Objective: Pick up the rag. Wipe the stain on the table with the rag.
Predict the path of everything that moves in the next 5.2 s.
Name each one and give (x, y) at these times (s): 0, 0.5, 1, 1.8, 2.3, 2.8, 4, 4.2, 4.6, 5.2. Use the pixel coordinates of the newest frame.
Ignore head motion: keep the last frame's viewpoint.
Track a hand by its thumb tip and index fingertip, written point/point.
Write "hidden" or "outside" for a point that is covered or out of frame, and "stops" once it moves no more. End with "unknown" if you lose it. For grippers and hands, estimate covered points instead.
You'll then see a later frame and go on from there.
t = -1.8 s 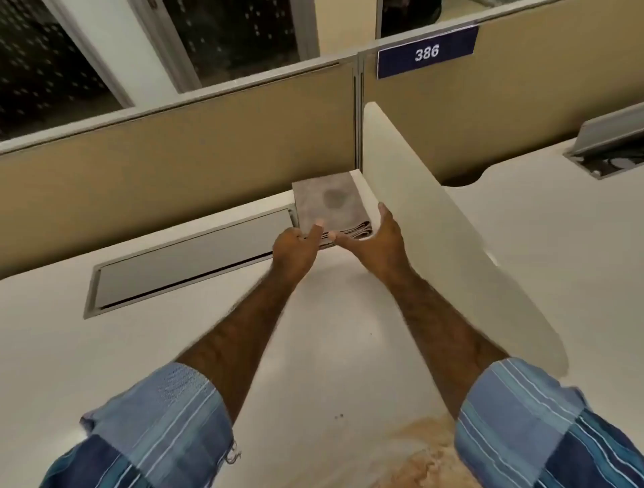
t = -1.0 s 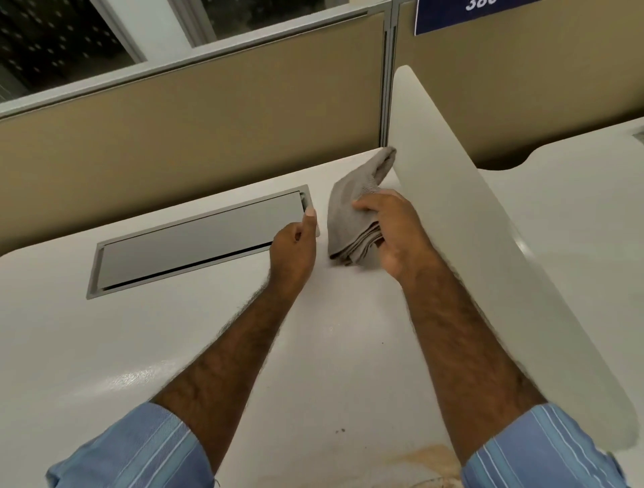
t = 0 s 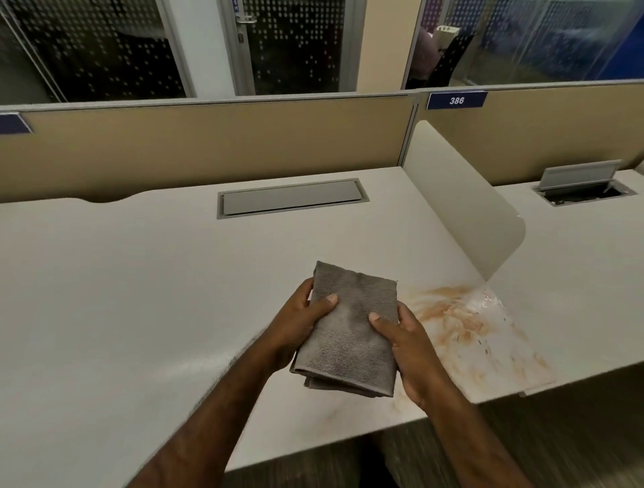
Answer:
gray cloth rag: (349, 330) (299, 419) (266, 394) (314, 401) (289, 327) (334, 347) (366, 273) (361, 300) (368, 389) (385, 307)
left hand: (336, 294)/(334, 281) (272, 389)/(267, 375) (196, 392)/(188, 377) (208, 389)/(192, 365) (198, 390)/(190, 367) (222, 376)/(206, 353) (277, 325)/(267, 309) stops
right hand: (369, 317)/(368, 301) (312, 390)/(319, 363) (228, 429)/(244, 371) (296, 423)/(292, 384) (270, 325)/(272, 300) (317, 364)/(315, 333) (350, 274)/(356, 254) (344, 306)/(348, 283) (351, 412)/(353, 370) (368, 309)/(375, 287)

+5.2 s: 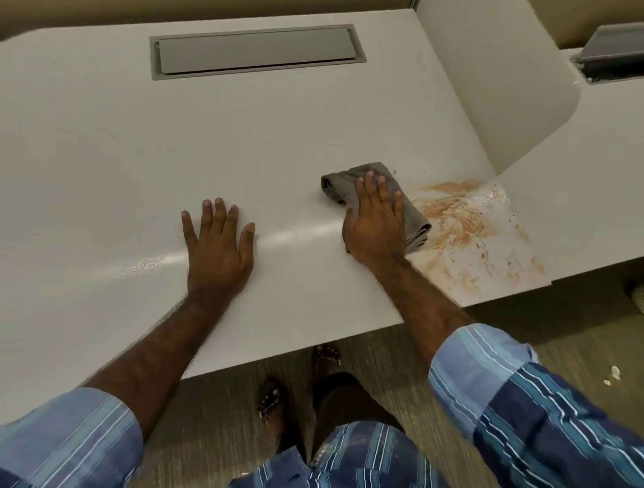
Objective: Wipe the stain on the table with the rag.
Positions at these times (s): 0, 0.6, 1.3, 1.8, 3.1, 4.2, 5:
gray cloth rag: (375, 206) (375, 181) (401, 178) (395, 270) (442, 221) (309, 304) (372, 195)
left hand: (242, 227)/(226, 207) (246, 228)/(228, 209) (255, 228)/(226, 209) (316, 207)/(294, 183) (341, 208)/(325, 185) (257, 208)/(247, 187) (248, 210)/(237, 189)
right hand: (354, 209)/(365, 181) (360, 192)/(366, 164) (382, 192)/(395, 153) (381, 290)/(384, 252) (426, 224)/(441, 195) (289, 328)/(284, 285) (359, 203)/(369, 174)

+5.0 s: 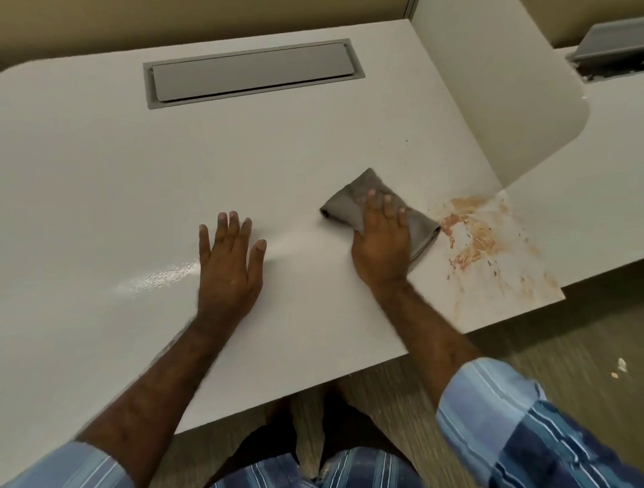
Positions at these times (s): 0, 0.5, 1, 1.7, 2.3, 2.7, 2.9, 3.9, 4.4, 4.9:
gray cloth rag: (379, 218) (466, 276) (430, 330) (468, 296) (535, 272) (476, 305) (490, 301) (505, 312) (510, 286) (496, 208)
left hand: (256, 245)/(242, 222) (363, 225)/(350, 197) (367, 230)/(352, 204) (368, 229)/(353, 204) (367, 230)/(352, 206) (413, 239)/(387, 248) (497, 261)/(454, 286) (477, 292)/(464, 289) (468, 241)/(456, 227) (363, 236)/(347, 218)
right hand: (367, 228)/(376, 198) (453, 281)/(466, 246) (418, 346)/(433, 308) (448, 303)/(479, 273) (508, 277)/(540, 250) (461, 323)/(475, 277) (456, 325)/(478, 274) (513, 272)/(512, 259) (463, 307)/(494, 263) (473, 205)/(484, 182)

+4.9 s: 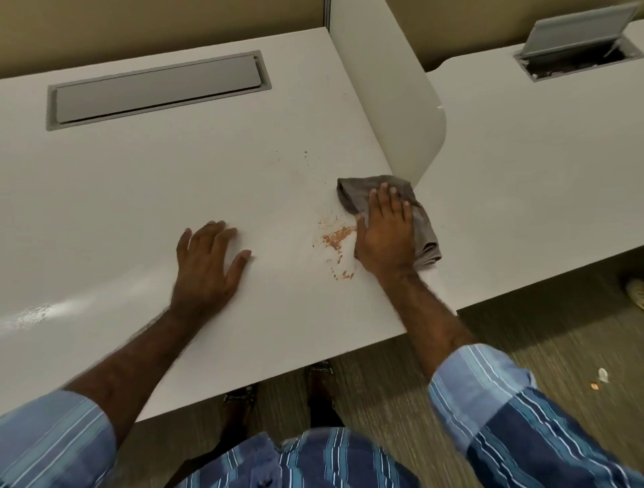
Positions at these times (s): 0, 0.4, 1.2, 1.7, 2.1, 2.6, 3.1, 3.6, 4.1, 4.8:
gray cloth rag: (389, 219) (376, 280) (349, 236) (317, 219) (349, 215) (357, 290) (331, 175) (405, 320) (382, 226) (292, 221)
left hand: (241, 253)/(229, 235) (241, 252)/(229, 235) (242, 250)/(228, 234) (242, 251)/(228, 234) (239, 253)/(227, 234) (242, 250)/(227, 233) (237, 251)/(228, 234) (240, 250)/(229, 233) (242, 250)/(228, 232) (218, 242)/(209, 220)
right hand: (363, 217)/(379, 193) (353, 302)/(361, 270) (335, 271)/(334, 238) (311, 237)/(299, 212) (338, 250)/(337, 212) (333, 303)/(332, 269) (317, 196)/(317, 171) (391, 351)/(388, 314) (354, 236)/(357, 204) (283, 253)/(264, 221)

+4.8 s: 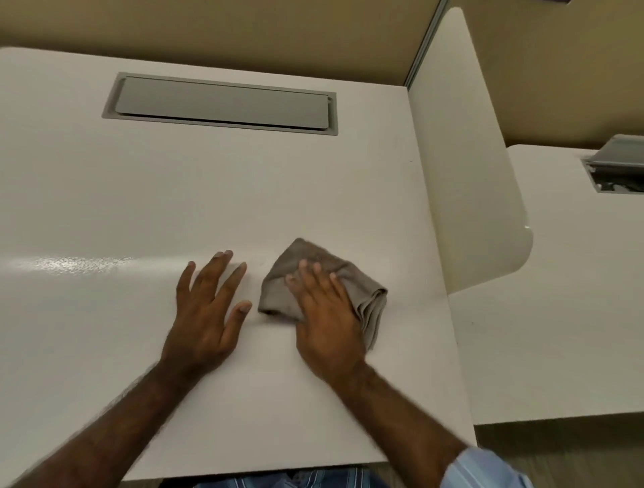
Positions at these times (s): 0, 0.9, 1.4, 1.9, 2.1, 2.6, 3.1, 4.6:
gray cloth rag: (324, 290) (293, 233) (268, 316) (366, 289) (224, 371) (420, 396) (405, 432) (484, 412)
left hand: (240, 295)/(236, 264) (170, 279)/(161, 253) (166, 282)/(155, 256) (182, 282)/(172, 255) (163, 270)/(154, 249) (286, 358)/(285, 318) (299, 366)/(304, 329) (393, 375)/(376, 338)
right hand: (305, 323)/(295, 281) (283, 247)/(285, 214) (280, 326)/(251, 288) (347, 294)/(351, 264) (215, 395)/(204, 351) (402, 398)/(408, 354) (406, 461)/(402, 404) (490, 436)/(480, 405)

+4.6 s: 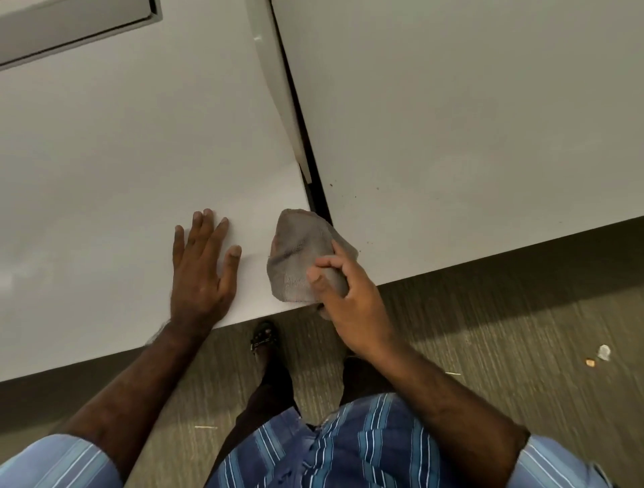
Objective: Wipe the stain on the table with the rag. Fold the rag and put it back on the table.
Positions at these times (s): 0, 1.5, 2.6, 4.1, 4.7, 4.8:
gray cloth rag: (308, 258) (302, 238) (259, 303) outside (66, 205) (83, 192)
left hand: (230, 248)/(219, 221) (222, 250)/(217, 222) (107, 286)/(105, 252) outside (12, 154)/(10, 161) (28, 122)/(39, 144)
right hand: (303, 275)/(314, 254) (304, 237)/(320, 236) (243, 301)/(272, 288) outside (43, 203)/(77, 153) (68, 189)/(93, 149)

